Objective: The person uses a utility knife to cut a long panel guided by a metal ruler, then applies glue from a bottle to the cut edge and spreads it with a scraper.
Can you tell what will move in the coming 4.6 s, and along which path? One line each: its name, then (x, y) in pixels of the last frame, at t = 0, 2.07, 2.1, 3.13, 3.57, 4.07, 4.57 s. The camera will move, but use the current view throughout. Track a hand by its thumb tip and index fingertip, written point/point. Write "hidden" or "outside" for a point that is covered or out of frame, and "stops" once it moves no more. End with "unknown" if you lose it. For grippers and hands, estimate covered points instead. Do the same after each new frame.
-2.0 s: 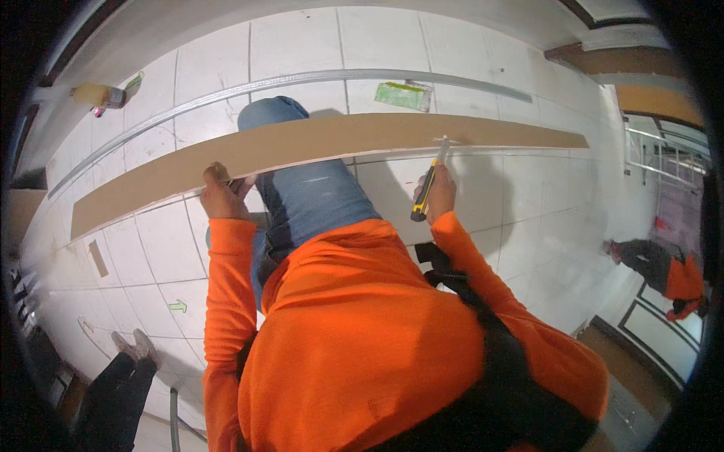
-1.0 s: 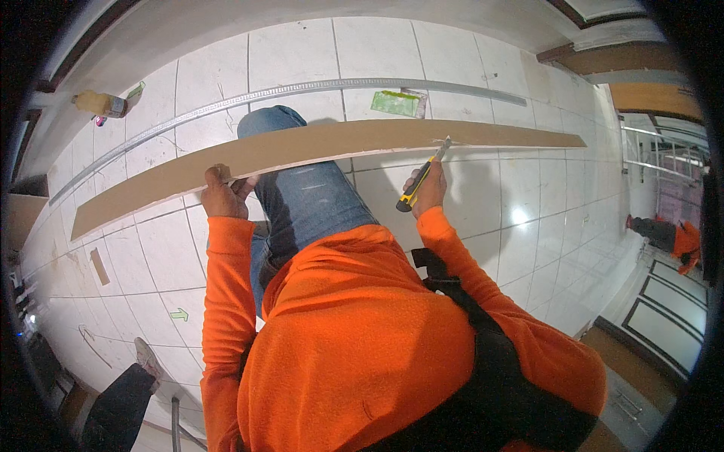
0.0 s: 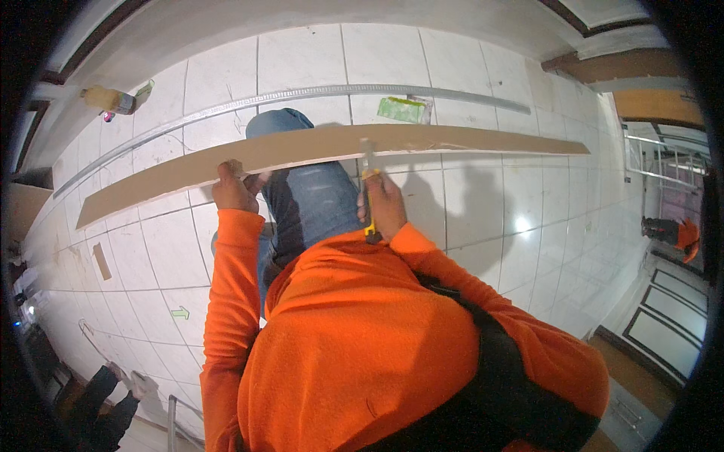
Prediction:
long brown panel strip: (328, 144) (324, 145) (323, 145) (311, 147) (298, 148) (300, 147) (277, 149)
yellow and black utility knife: (370, 192) (420, 148) (418, 149) (417, 140) (418, 127) (400, 140) (383, 156)
left hand: (220, 161)/(237, 157) (220, 164)/(234, 160) (221, 164)/(234, 160) (222, 167)/(235, 161) (224, 166)/(238, 160) (224, 167)/(238, 160) (245, 163)/(248, 162)
right hand: (372, 172)/(365, 191) (408, 158)/(418, 148) (408, 157)/(418, 148) (407, 149)/(411, 141) (399, 143)/(400, 139) (387, 147)/(389, 143) (380, 163)/(377, 151)

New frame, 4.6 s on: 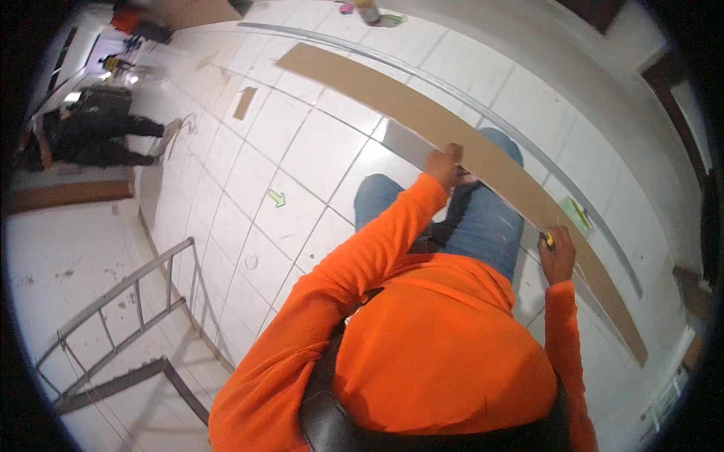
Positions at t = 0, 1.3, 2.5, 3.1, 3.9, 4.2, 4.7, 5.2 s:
long brown panel strip: (489, 164) (520, 193) (430, 106) (421, 96) (484, 152) (488, 162) (508, 181) (520, 195)
yellow and black utility knife: (547, 238) (560, 264) hidden hidden (564, 238) (558, 244) (585, 229) (574, 240)
left hand: (461, 150)/(460, 151) (453, 142)/(453, 145) (471, 153)/(467, 145) (471, 147)/(469, 139) (469, 158)/(466, 152) (454, 145)/(458, 150) (448, 143)/(450, 148) (447, 141)/(447, 145)
right hand: (542, 241)/(547, 231) (554, 258)/(561, 255) (556, 237)/(560, 233) (554, 230)/(561, 223) (556, 246)/(563, 235) (549, 247)/(558, 231) (577, 223)/(579, 219) (562, 247)/(578, 228)

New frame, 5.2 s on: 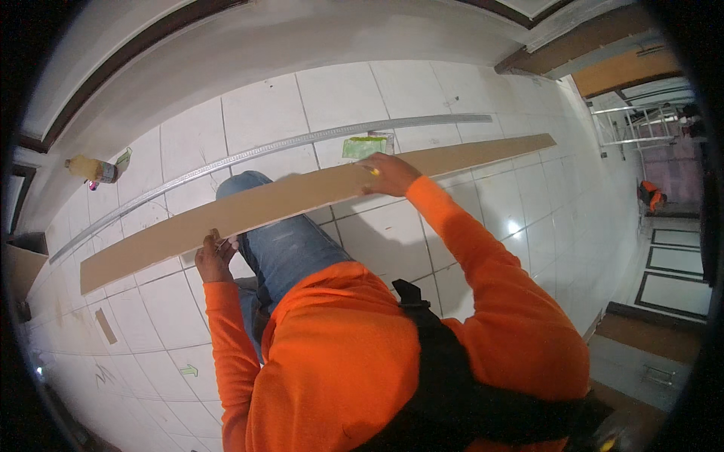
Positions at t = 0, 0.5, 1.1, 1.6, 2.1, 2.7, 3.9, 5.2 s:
long brown panel strip: (300, 194) (234, 229) (182, 222) (156, 243) (150, 269) (104, 285) stops
yellow and black utility knife: (372, 171) (373, 181) (278, 176) (164, 242) (143, 273) (131, 192) (108, 235) (99, 197)
left hand: (210, 231)/(217, 230) (130, 291)/(140, 283) (216, 346)/(219, 339) (221, 338)/(223, 334) (165, 313)/(166, 317) (143, 305)/(137, 311) stops
right hand: (369, 188)/(367, 159) (380, 184)/(373, 172) (284, 181)/(283, 170) (170, 244)/(165, 237) (147, 274)/(145, 265) (134, 194)/(137, 185) (109, 227)/(114, 234) (90, 169)/(91, 150)

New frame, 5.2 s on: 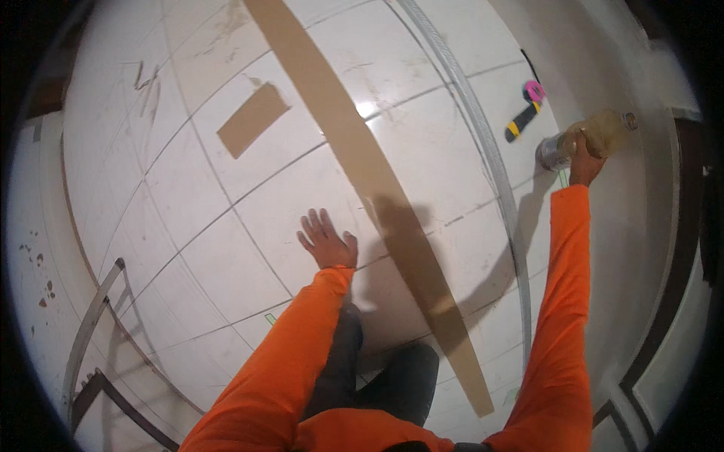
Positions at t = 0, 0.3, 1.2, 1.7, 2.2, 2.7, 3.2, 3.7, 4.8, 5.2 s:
plastic glue bottle: (586, 140) (533, 116) outside outside outside outside outside (312, 45) (459, 347) (468, 382)
left hand: (343, 235)/(318, 211) (344, 232)/(323, 208) (254, 205)/(223, 210) (256, 206)/(224, 211) (256, 205)/(226, 211) (255, 205)/(225, 211) (256, 205)/(225, 211) (251, 199)/(221, 207) (229, 175)/(205, 186) (238, 241)/(228, 231)
right hand: (580, 130)/(600, 132) (536, 111)/(545, 93) outside outside outside outside outside (331, 47)/(323, 16) (451, 351)/(471, 333) (463, 381)/(479, 371)

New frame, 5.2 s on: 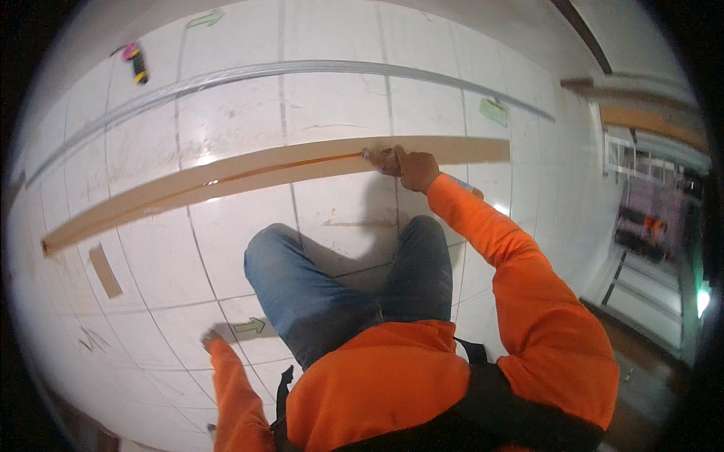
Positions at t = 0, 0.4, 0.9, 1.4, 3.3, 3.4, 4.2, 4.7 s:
plastic glue bottle: (416, 169) (479, 170) (518, 171) (500, 189) (512, 177) (512, 177) outside (208, 1)
left hand: (209, 326)/(200, 330) (226, 325)/(223, 323) (221, 307)/(228, 304) (233, 303)/(241, 302) (242, 292)/(244, 294) (241, 292)/(244, 294) (153, 295)/(145, 304) (123, 271)/(114, 285)
right hand: (407, 175)/(403, 152) (471, 174)/(471, 162) (503, 159)/(513, 162) (495, 179)/(497, 173) (501, 181)/(515, 167) (502, 181)/(517, 167) outside outside

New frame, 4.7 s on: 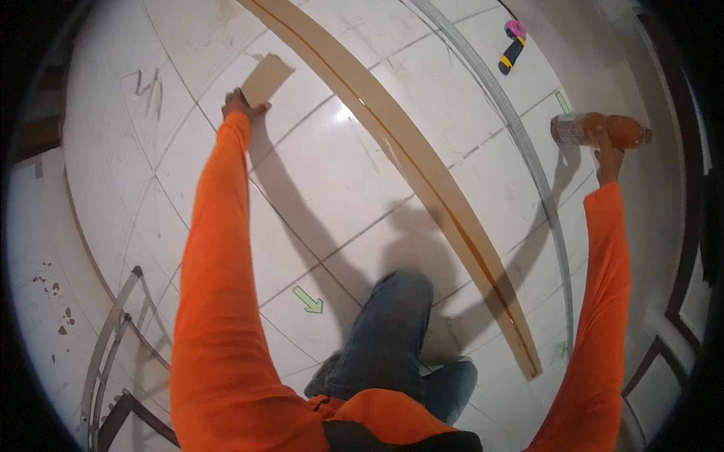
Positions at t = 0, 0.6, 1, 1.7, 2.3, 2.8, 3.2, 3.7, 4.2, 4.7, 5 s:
small brown board offcut: (265, 81) (421, 272) (465, 391) (529, 378) (593, 234) stops
green plastic scraper: (558, 345) (558, 345) (558, 345) (558, 345) (558, 345) (558, 336) (541, 378) (528, 360) (537, 372) (532, 361) (533, 367)
left hand: (269, 105)/(241, 96) (390, 289)/(397, 256) (454, 387)/(489, 388) (420, 309)/(431, 295) (436, 305)/(442, 273) (425, 301)/(434, 266) unknown
right hand: (601, 127)/(612, 131) (466, 334)/(477, 322) (469, 402)/(483, 393) (523, 385)/(524, 380) (553, 332)/(556, 334) (555, 335)/(546, 347) (538, 378)/(538, 377) (522, 365)/(524, 364) (530, 370)/(531, 369) (527, 367)/(527, 366) (523, 373)/(526, 370)

